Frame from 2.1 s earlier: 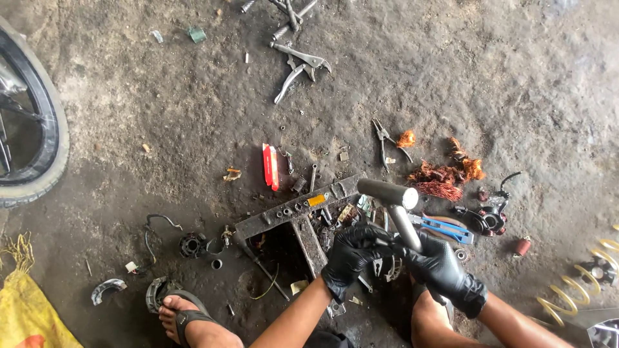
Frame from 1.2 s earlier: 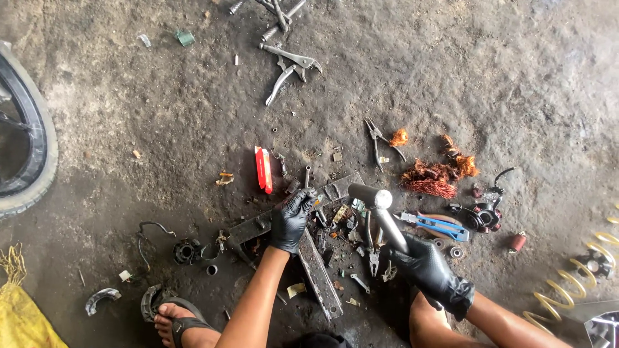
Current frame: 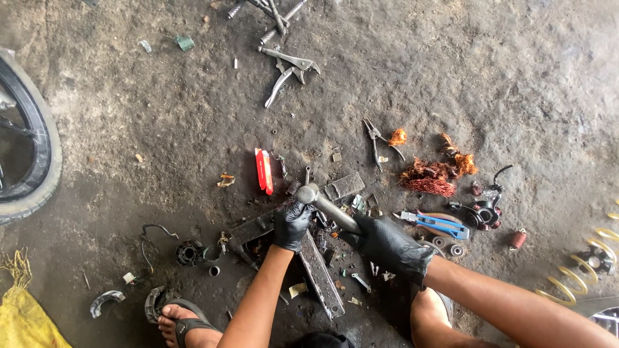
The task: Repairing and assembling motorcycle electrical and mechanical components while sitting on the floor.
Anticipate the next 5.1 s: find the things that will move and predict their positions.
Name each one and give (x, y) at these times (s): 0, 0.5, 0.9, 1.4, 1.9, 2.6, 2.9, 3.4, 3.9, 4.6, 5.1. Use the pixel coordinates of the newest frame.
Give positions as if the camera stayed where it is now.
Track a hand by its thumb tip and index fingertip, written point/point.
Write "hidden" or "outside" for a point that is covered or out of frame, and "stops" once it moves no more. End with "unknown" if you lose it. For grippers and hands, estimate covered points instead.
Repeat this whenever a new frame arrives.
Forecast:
steel hammer: (332, 212) (332, 208) (335, 207) (348, 205) (336, 202) (339, 207) (342, 201) (334, 206) (337, 212) (339, 207) (330, 219)
right hand: (344, 237)/(349, 230) (346, 233)/(347, 226) (346, 233)/(351, 229) (354, 232)/(363, 230) (345, 231)/(351, 226) (350, 232)/(352, 232) (347, 229)/(358, 231) (347, 235)/(353, 233) (352, 240)/(350, 215) (349, 236)/(357, 237) (346, 243)/(349, 235)

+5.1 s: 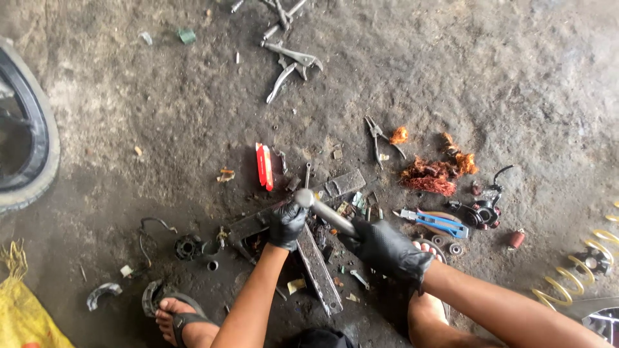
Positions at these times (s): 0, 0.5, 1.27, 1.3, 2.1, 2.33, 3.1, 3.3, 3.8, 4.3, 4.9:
steel hammer: (331, 217) (337, 204) (330, 218) (330, 216) (338, 207) (332, 212) (356, 221) (364, 247) (357, 260) (383, 285) (383, 285)
small copper coil: (313, 197) (313, 197) (313, 197) (313, 197) (313, 197) (313, 197) (313, 197) (313, 197) (320, 197) (351, 226) outside
thin metal punch: (302, 195) (299, 193) hidden hidden (301, 197) (301, 197) (298, 197) (311, 218) hidden hidden hidden
left hand: (305, 200)/(306, 195) (305, 196)/(303, 188) (304, 201)/(305, 193) (304, 200)/(305, 191) (303, 199)/(301, 192) (304, 198)/(301, 190) (302, 203)/(301, 196) (317, 215)/(314, 211) (317, 202)/(314, 188) (352, 234)/(345, 220) (314, 332)/(316, 296)
right hand: (346, 240)/(349, 233) (346, 234)/(351, 230) (341, 242)/(350, 239) (341, 244)/(349, 240) (345, 235)/(351, 231) (346, 239)/(350, 233) (358, 245)/(366, 246) (380, 268)/(385, 265) (377, 265)/(378, 275) (348, 222)/(343, 212) (321, 310)/(305, 286)

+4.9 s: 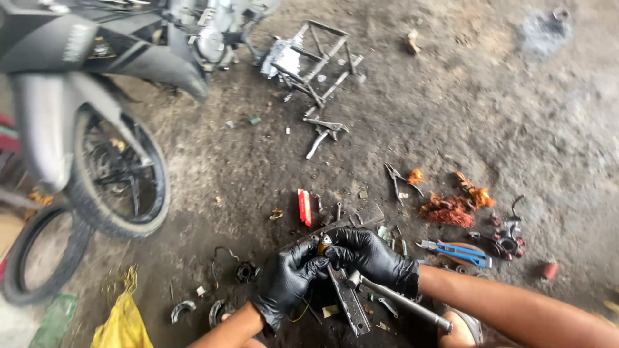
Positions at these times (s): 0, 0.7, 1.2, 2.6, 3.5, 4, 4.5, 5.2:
small copper coil: (324, 245) (278, 225) (283, 232) (285, 237) (285, 237) (285, 245) (285, 235) (290, 236)
left hand: (325, 260)/(327, 243) (278, 240)/(276, 240) (276, 240)/(282, 240) (273, 236)/(288, 232) (288, 252)/(288, 233) (278, 250)/(288, 248) (287, 243)/(284, 232) (283, 246)/(283, 228)
right hand: (330, 252)/(321, 243) (282, 233)/(278, 225) (289, 239)/(282, 233) (295, 243)/(287, 236) (295, 241)/(290, 236) (295, 245)/(293, 247) (293, 237)/(290, 236) (295, 237)/(293, 232)

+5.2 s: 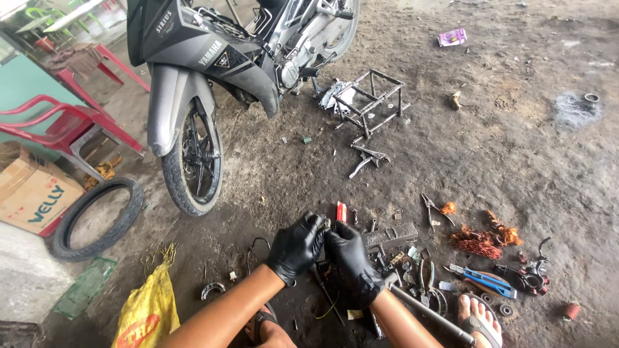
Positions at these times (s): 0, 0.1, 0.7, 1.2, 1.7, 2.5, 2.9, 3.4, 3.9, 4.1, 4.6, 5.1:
small copper coil: (325, 226) (322, 226) (320, 235) (324, 231) (321, 235) (326, 232) (328, 232) (330, 226) (326, 223) (326, 224) (320, 232) (312, 235)
left hand: (320, 231)/(321, 216) (321, 228)/(319, 215) (318, 225)/(318, 222) (330, 240)/(323, 218) (320, 228)/(321, 220) (329, 222)/(323, 220) (328, 219)/(330, 226) (324, 217)/(329, 234) (325, 227)/(330, 231) (325, 232)/(331, 232) (321, 215)/(325, 218) (319, 220)/(324, 224)
right hand: (328, 230)/(326, 226) (323, 229)/(320, 232) (318, 241)/(316, 242) (321, 237)/(317, 237) (316, 245)/(311, 230) (325, 235)/(321, 231) (328, 240)/(323, 228) (333, 229)/(333, 224) (343, 225)/(345, 212) (340, 227)/(340, 212) (345, 226)/(348, 208) (328, 236)/(332, 218)

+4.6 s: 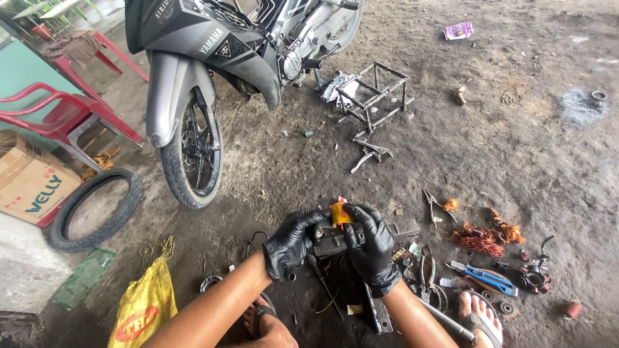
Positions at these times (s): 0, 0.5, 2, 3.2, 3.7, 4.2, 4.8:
yellow insulating wrap: (340, 214) (335, 230) (346, 220) (344, 227) stops
left hand: (322, 213)/(326, 215) (320, 218)/(325, 222) (320, 225)/(330, 211) (325, 233)/(324, 217) (321, 236)/(330, 226) (318, 228)/(317, 227) (314, 220)/(313, 216)
right hand: (346, 225)/(350, 206) (329, 235)/(334, 216) (339, 221)/(339, 223) (330, 232)/(328, 225) (332, 232)/(332, 232) (326, 234)/(326, 228) (325, 232)/(326, 229)

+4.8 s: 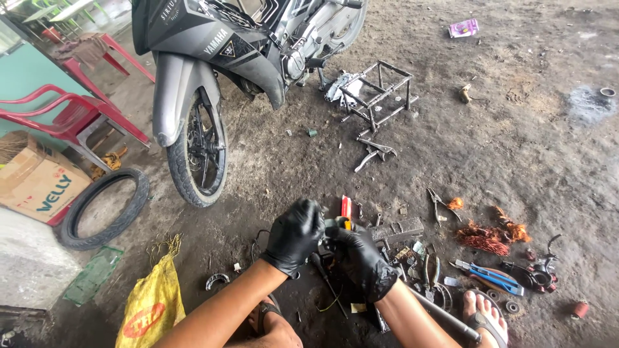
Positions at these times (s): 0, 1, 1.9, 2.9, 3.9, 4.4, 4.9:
small copper coil: hidden (311, 226) (327, 215) (335, 223) (341, 210) (362, 200) (367, 200)
yellow insulating wrap: (344, 224) (354, 212) hidden hidden hidden hidden hidden
left hand: (318, 217)/(317, 213) (310, 227)/(323, 202) (312, 217)/(314, 209) (311, 214)/(312, 215) (333, 215)/(336, 200) (359, 204)/(357, 194) (363, 204)/(362, 189)
right hand: (329, 229)/(330, 226) (346, 214)/(345, 208) (328, 226)/(328, 216) (341, 221)/(329, 225) (354, 201)/(342, 207) (370, 210)/(361, 197) (374, 211)/(365, 193)

